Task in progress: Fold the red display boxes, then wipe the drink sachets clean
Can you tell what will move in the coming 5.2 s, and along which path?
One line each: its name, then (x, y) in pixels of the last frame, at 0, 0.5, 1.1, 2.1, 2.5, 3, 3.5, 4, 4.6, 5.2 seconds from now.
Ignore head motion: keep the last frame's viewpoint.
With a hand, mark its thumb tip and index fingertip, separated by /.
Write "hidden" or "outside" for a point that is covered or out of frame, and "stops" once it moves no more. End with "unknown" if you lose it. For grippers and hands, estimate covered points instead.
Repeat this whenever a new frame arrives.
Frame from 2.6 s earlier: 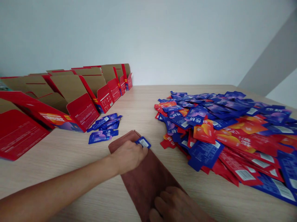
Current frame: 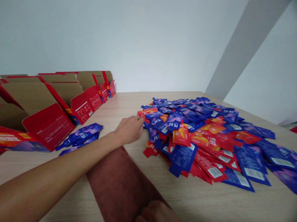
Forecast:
blue drink sachet: (174, 121) (176, 119) hidden (115, 142) (117, 185) (123, 161) (137, 196) (119, 164) (134, 189) (102, 126)
left hand: (140, 127)/(140, 125) (185, 124)/(174, 116) (138, 134)/(140, 135) (109, 152)/(113, 153) (117, 172)/(111, 173) (120, 173)/(122, 175) outside (119, 173)/(115, 168) (130, 219)/(130, 217) (99, 127)/(99, 129)

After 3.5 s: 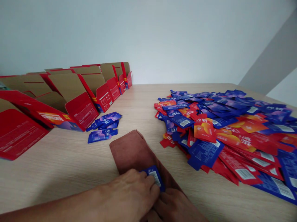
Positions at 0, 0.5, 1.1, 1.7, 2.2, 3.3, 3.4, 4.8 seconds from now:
blue drink sachet: (153, 178) (137, 148) (150, 172) (122, 113) hidden (109, 111) stops
blue drink sachet: (181, 121) (181, 121) (181, 121) (181, 121) (181, 121) (162, 136) (151, 146) (138, 134)
left hand: (150, 204)/(149, 202) (137, 156)/(133, 152) (147, 194)/(147, 193) (120, 114)/(119, 116) (119, 111)/(119, 113) (162, 130)/(163, 135) (155, 138)/(155, 142) (136, 143)/(135, 145)
right hand: (140, 212)/(150, 216) outside (162, 214)/(165, 221) (158, 213)/(165, 215) (154, 206)/(163, 209) (154, 212)/(159, 207) (154, 212)/(159, 208) outside

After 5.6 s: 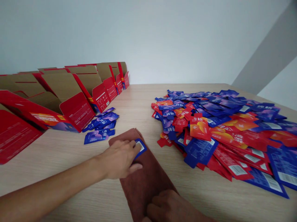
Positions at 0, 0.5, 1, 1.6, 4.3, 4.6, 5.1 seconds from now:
blue drink sachet: (139, 148) (138, 148) (133, 133) (135, 144) (70, 147) stops
blue drink sachet: (168, 126) (168, 126) (168, 126) (168, 126) (163, 126) (143, 136) (144, 166)
left hand: (139, 162)/(136, 153) (134, 162)/(136, 163) (132, 140)/(132, 144) (135, 150)/(132, 146) (159, 121)/(158, 124) (131, 146)/(141, 143) (138, 172)/(149, 156)
right hand: outside outside outside outside outside/(145, 219) outside/(148, 218) (137, 221)/(150, 221)

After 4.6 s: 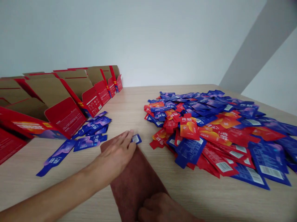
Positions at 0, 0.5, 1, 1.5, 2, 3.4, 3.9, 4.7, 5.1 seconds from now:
blue drink sachet: (135, 140) (136, 171) (126, 134) (130, 149) (119, 147) (102, 134) stops
red drink sachet: (159, 139) (159, 139) (159, 139) (159, 139) (159, 139) (161, 137) (138, 129) (129, 147) (125, 151)
left hand: (123, 151)/(134, 147) (131, 178)/(141, 160) (117, 139)/(122, 136) (130, 160)/(136, 142) (134, 172)/(143, 152) (162, 136)/(157, 137) (132, 137)/(134, 139) (125, 158)/(135, 145) (124, 155)/(128, 142)

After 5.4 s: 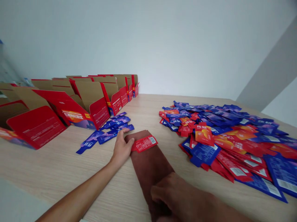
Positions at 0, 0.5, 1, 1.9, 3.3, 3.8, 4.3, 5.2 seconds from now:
brown cloth: (151, 170) (160, 181) (159, 180) (161, 155) (159, 165) (160, 162) (161, 160) (164, 154)
red drink sachet: (144, 144) (143, 148) (153, 144) (133, 139) (145, 126) (130, 116) stops
blue drink sachet: hidden hidden hidden hidden hidden hidden (171, 116) (146, 156)
left hand: (132, 137)/(130, 130) (138, 144)/(137, 139) (139, 134)/(139, 136) (144, 167)/(147, 136) (143, 170)/(148, 139) unknown
right hand: outside/(160, 208) (150, 148)/(141, 143) (155, 134)/(153, 137) (140, 151)/(139, 133) (146, 132)/(146, 126) (128, 118)/(131, 116) (164, 112)/(166, 108) (146, 167)/(142, 144)

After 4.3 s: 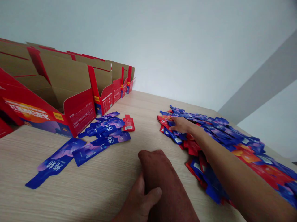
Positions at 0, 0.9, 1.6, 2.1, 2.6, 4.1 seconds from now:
brown cloth: (167, 188) (172, 180) (170, 206) (174, 181) (153, 188) (168, 193)
blue drink sachet: (173, 125) (153, 189) (174, 172) (152, 179) (154, 186) (132, 121)
left hand: (162, 187)/(151, 162) outside/(153, 159) outside/(156, 161) outside/(158, 161) outside/(158, 160) (166, 197)/(158, 158)
right hand: (166, 119)/(168, 115) (151, 203)/(150, 171) (167, 174)/(160, 142) (151, 202)/(151, 165) (143, 220)/(155, 166) (129, 121)/(132, 119)

